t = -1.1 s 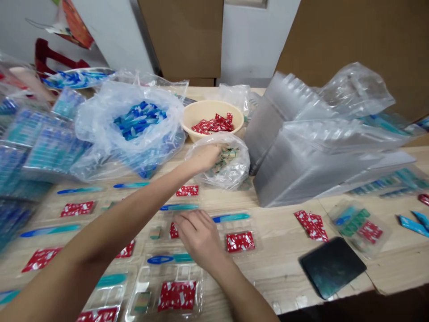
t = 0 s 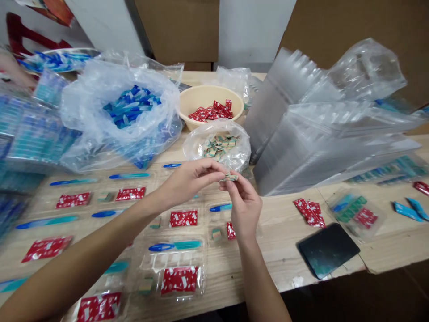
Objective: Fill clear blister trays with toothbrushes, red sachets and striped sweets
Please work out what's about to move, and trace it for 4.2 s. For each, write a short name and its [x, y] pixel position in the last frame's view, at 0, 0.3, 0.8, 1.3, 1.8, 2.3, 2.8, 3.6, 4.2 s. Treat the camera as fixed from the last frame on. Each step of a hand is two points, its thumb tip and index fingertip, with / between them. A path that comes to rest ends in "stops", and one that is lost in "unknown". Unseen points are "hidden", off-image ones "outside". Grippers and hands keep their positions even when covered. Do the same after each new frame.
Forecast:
stack of green striped sweets: [229, 178] [227, 178] [228, 176] [226, 178] [220, 177] [221, 176] [223, 181] [200, 185] [51, 239]
left hand: [224, 176]/[227, 178] [222, 174]/[224, 178] [223, 178]/[224, 176] [221, 178]/[225, 177] [216, 178]/[220, 177] [213, 173]/[210, 174] [218, 183]/[220, 181] [199, 187]/[202, 182] [85, 226]/[94, 223]
right hand: [227, 182]/[230, 171] [228, 182]/[227, 168] [228, 182]/[230, 168] [231, 183]/[232, 173] [226, 186]/[223, 170] [231, 181]/[234, 175] [226, 183]/[228, 171] [203, 189]/[210, 181] [168, 216]/[166, 208]

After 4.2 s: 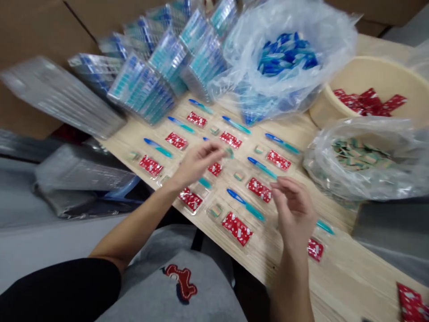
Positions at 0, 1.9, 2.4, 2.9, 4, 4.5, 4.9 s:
stack of green striped sweets: [228, 153] [194, 158] stops
left hand: [225, 154]/[224, 154] [195, 154]/[191, 153] [196, 153]/[190, 152] unknown

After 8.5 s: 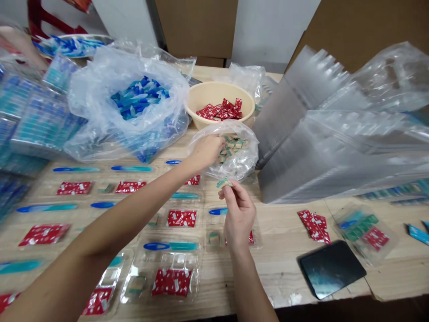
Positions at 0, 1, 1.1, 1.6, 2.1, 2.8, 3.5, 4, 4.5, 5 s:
stack of green striped sweets: [222, 182] [224, 188] [224, 187] [206, 194] [37, 208] hidden hidden hidden [19, 235] [19, 235]
right hand: [225, 188]/[226, 181] [226, 192]/[227, 179] [226, 192]/[227, 178] [208, 198]/[211, 190] [172, 213]/[173, 197] [176, 206]/[180, 191] [169, 209]/[171, 194] [174, 205]/[173, 191] [164, 221]/[165, 214] [164, 224]/[162, 217]

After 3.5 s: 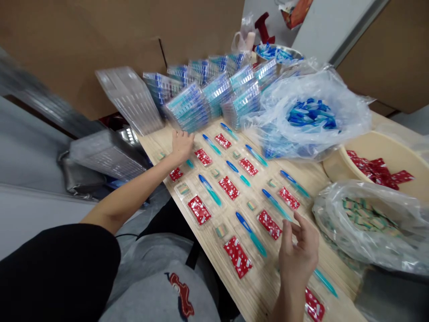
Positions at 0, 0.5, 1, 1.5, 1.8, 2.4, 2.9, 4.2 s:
left hand: [190, 140]/[192, 140] [193, 141]/[192, 142] [358, 218]/[349, 219] [362, 231]/[365, 230] [361, 234]/[364, 231] [348, 228]/[346, 232] unknown
right hand: [285, 222]/[293, 212] [291, 223]/[298, 213] [281, 229]/[279, 222] [283, 231]/[278, 222] [289, 232]/[280, 222] [287, 231]/[281, 222] [282, 227]/[280, 219] [312, 239]/[313, 240]

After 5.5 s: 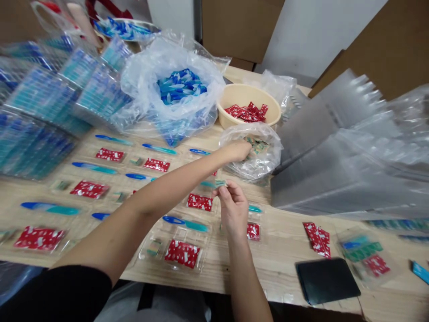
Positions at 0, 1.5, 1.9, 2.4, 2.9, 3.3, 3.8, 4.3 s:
stack of green striped sweets: [221, 183] [237, 182] [229, 182] [224, 184] [221, 186] [210, 186] [122, 164] [79, 146]
left hand: [244, 156]/[244, 158] [237, 165]/[230, 165] [222, 183]/[221, 184] [223, 176]/[227, 179] [217, 187]/[221, 184] [209, 188]/[211, 184] [125, 165]/[132, 164] [91, 148]/[86, 150]
right hand: [221, 187]/[222, 182] [235, 186]/[237, 181] [228, 188]/[234, 176] [224, 189]/[227, 179] [220, 189]/[223, 177] [212, 190]/[210, 179] [188, 196]/[195, 174] [196, 190]/[204, 172]

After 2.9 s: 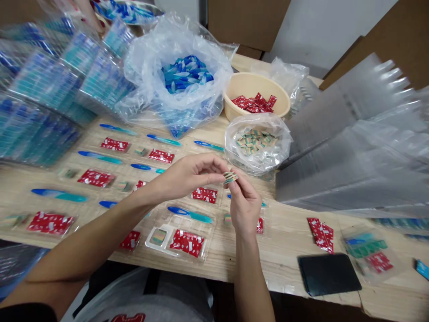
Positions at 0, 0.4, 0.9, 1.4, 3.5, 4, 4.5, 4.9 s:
stack of green striped sweets: [230, 178] [218, 178] [129, 153] [87, 135] [90, 138] stops
left hand: [226, 179]/[230, 176] [218, 180]/[220, 176] [132, 154]/[139, 154] [98, 137]/[93, 139] outside unknown
right hand: [228, 182]/[231, 169] [219, 182]/[217, 172] [194, 187]/[202, 166] [203, 182]/[211, 164] outside outside outside [154, 260]/[143, 245]

